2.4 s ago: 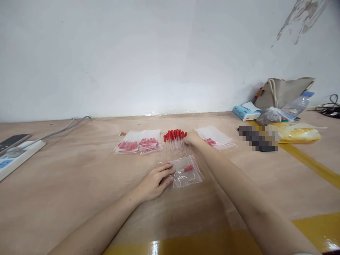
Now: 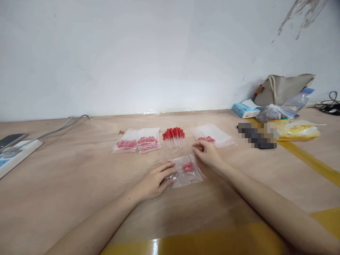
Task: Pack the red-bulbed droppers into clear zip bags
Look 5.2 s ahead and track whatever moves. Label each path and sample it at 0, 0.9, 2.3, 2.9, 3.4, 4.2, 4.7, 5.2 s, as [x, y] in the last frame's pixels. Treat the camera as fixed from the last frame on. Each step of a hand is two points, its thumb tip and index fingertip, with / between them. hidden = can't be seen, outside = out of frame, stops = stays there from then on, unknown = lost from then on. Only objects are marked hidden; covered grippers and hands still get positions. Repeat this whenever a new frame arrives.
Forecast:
red-bulbed dropper: hidden [200, 137] [183, 164] [180, 161] [180, 161] [180, 161] [180, 161] hidden
red-bulbed dropper: hidden [187, 140] [187, 140] [187, 140] [191, 137] [203, 154] [194, 167] [186, 169]
left hand: [172, 180]/[179, 172] [173, 180]/[179, 170] [173, 180]/[177, 163] [173, 180]/[178, 168] [172, 180]/[178, 167] [172, 179]/[179, 172] [172, 180]/[178, 167] [172, 180]/[178, 168]
right hand: [193, 149]/[192, 147] [199, 137]/[204, 125] [193, 164]/[189, 156] [199, 156]/[194, 152] [186, 135]/[188, 128] [200, 152]/[207, 147] [198, 169]/[197, 165] [197, 162]/[193, 160]

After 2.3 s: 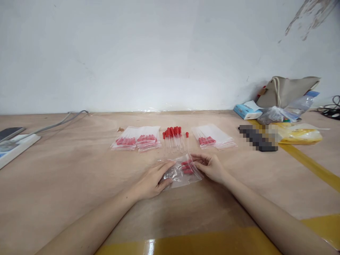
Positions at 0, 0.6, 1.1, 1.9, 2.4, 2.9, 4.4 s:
red-bulbed dropper: [188, 140] [188, 140] [192, 137] [204, 154] [194, 167] [186, 169] [183, 171]
left hand: [172, 180]/[177, 162] [172, 180]/[177, 167] [171, 180]/[177, 166] [171, 179]/[178, 171] [171, 179]/[177, 167] [171, 180]/[178, 167] [171, 179]/[179, 174]
right hand: [193, 164]/[189, 156] [199, 156]/[194, 152] [187, 135]/[189, 127] [201, 152]/[207, 147] [198, 170]/[197, 165] [197, 162]/[193, 160] [209, 149]/[215, 138]

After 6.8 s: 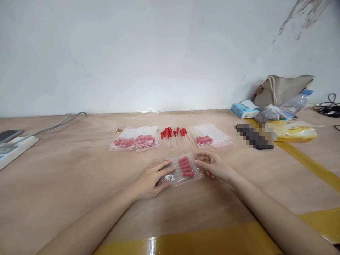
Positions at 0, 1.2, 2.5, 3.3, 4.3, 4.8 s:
clear zip bag: [181, 169] [202, 133] stops
clear zip bag: hidden [220, 137] [174, 167] stops
red-bulbed dropper: hidden [187, 138] [187, 138] [202, 149] [202, 149] [185, 166]
left hand: [171, 182]/[176, 167] [170, 182]/[175, 165] [169, 178]/[173, 168] [169, 179]/[173, 167] [169, 178]/[173, 165] [169, 177]/[172, 160]
right hand: [194, 161]/[196, 157] [219, 133]/[224, 139] [185, 139]/[184, 140] [201, 145]/[208, 137] [201, 146]/[210, 140] [194, 167]/[195, 164]

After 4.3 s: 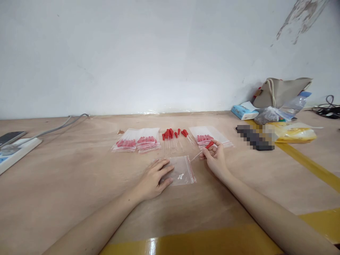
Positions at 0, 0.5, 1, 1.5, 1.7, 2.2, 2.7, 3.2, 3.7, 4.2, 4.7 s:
red-bulbed dropper: [203, 150] [187, 167] [181, 167] [183, 169] [183, 172] stops
red-bulbed dropper: hidden hidden hidden hidden hidden [188, 137] [203, 148] [192, 165] [180, 169] stops
red-bulbed dropper: hidden hidden hidden hidden hidden hidden hidden hidden hidden [186, 137] [207, 150]
right hand: [202, 147]/[211, 141] [196, 168]/[196, 164] [190, 166]/[191, 165] [193, 169]/[187, 168] [195, 168]/[187, 170] [189, 136]/[188, 132] [203, 142]/[210, 130] [196, 165]/[197, 163] [192, 165]/[190, 167] [183, 136]/[184, 134] [207, 147]/[209, 138]

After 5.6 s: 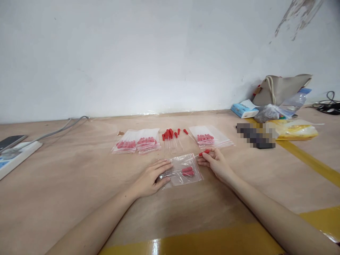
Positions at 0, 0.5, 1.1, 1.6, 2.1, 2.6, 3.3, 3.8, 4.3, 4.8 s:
red-bulbed dropper: [199, 155] [182, 166] [181, 167] [181, 167] [181, 167] hidden hidden hidden hidden hidden
red-bulbed dropper: [189, 135] [189, 135] [187, 134] [208, 148] [190, 159] [181, 164] [177, 162] stops
red-bulbed dropper: hidden hidden hidden [179, 137] [179, 137] [179, 137] [179, 137] [191, 131] [206, 149] [205, 154]
right hand: [202, 153]/[206, 151] [195, 163]/[188, 164] [189, 135]/[188, 131] [206, 148]/[214, 141] [193, 159]/[196, 156] [188, 158]/[192, 160] [182, 135]/[184, 134] [191, 129]/[193, 121] [206, 144]/[212, 140] [204, 150]/[211, 147]

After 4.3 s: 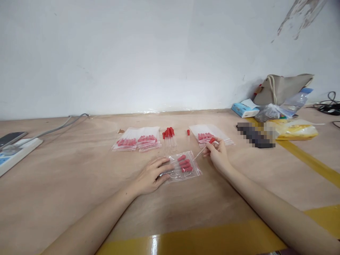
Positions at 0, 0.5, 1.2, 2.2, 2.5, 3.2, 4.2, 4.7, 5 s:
clear zip bag: [180, 166] [180, 166] [178, 167] [205, 131] [204, 131] stops
clear zip bag: hidden hidden hidden hidden hidden [220, 137] [178, 167] stops
red-bulbed dropper: [206, 147] [205, 153] [184, 164] hidden hidden hidden hidden hidden hidden
red-bulbed dropper: [189, 137] [189, 137] [189, 137] [189, 137] [189, 137] [189, 137] [191, 136] [189, 135] [205, 145]
left hand: [169, 175]/[175, 167] [169, 175]/[175, 166] [169, 175]/[175, 166] [168, 175]/[172, 158] [168, 176]/[172, 158] [168, 176]/[173, 162] [172, 181]/[178, 170] [170, 180]/[175, 172] [169, 179]/[175, 172]
right hand: [206, 143]/[212, 139] [204, 149]/[210, 146] [191, 163]/[189, 162] [218, 127]/[216, 128] unknown

